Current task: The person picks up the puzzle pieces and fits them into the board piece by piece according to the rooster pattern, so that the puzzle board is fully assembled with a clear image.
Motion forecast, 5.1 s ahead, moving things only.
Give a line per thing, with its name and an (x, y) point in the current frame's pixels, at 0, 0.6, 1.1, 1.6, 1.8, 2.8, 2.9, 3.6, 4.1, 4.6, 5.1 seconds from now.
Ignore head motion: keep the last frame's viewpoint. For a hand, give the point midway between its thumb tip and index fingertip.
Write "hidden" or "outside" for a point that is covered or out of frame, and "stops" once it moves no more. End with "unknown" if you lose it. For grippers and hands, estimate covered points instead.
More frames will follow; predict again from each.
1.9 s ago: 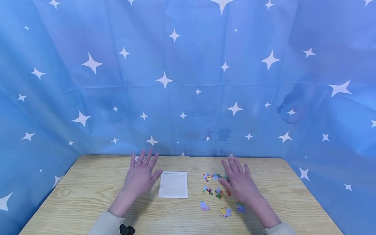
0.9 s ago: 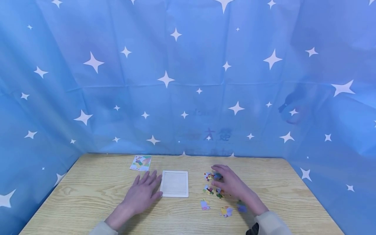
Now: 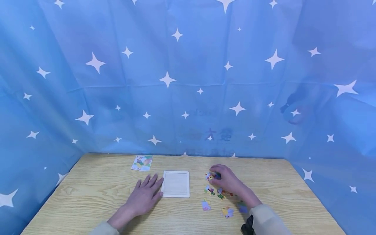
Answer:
rooster head puzzle piece: (210, 176) (210, 177) (209, 176) (209, 176) (209, 175) (208, 173) (208, 172) (208, 171) (196, 169) (181, 169) (171, 174)
right hand: (214, 175) (213, 176) (213, 176) (213, 177) (213, 176) (214, 173) (214, 172) (213, 169) (201, 167) (187, 167) (177, 171)

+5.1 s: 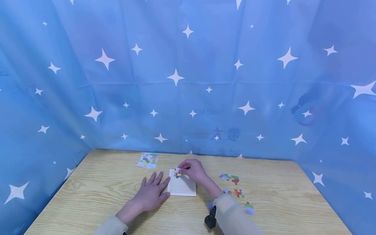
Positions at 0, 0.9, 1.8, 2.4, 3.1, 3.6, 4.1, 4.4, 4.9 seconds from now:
right hand: (183, 170) (181, 171) (181, 172) (178, 175) (178, 177) (177, 177) (180, 173) (195, 168) (223, 170)

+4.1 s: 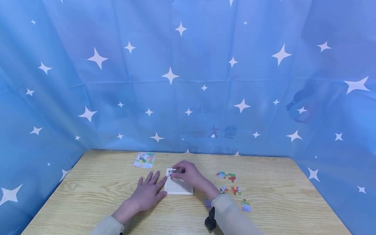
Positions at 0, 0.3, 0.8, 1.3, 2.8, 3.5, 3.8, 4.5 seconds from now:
blue and green puzzle piece: (222, 175) (222, 175) (222, 175) (222, 175) (222, 174) (221, 170) (213, 168) (188, 171)
right hand: (177, 172) (191, 167) (220, 168) (227, 173) (227, 175) (227, 171) (220, 168) (195, 171)

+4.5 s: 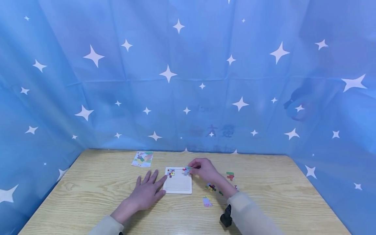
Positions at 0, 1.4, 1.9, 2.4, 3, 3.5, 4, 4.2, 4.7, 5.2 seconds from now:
blue and green puzzle piece: (187, 170) (178, 171) stops
right hand: (193, 169) (183, 171) stops

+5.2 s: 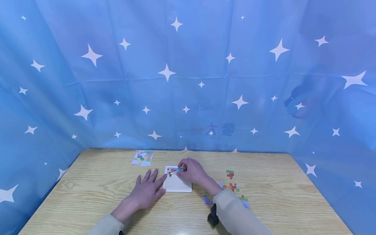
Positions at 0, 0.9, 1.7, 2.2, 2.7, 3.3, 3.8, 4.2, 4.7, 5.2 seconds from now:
green and red puzzle piece: (230, 174) (230, 174) (230, 174) (230, 173) (231, 173) (225, 171) (202, 170) (190, 171) (186, 171) (185, 171)
right hand: (182, 172) (220, 166) (235, 174) (235, 175) (236, 173) (231, 169) (208, 168) (196, 169) (191, 168) (191, 169)

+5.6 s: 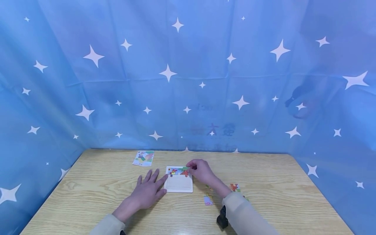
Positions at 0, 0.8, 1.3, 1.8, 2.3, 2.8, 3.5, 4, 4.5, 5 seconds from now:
right hand: (192, 169) (192, 170) (191, 171) (190, 171) (190, 172) (190, 172) (215, 173) (216, 185) stops

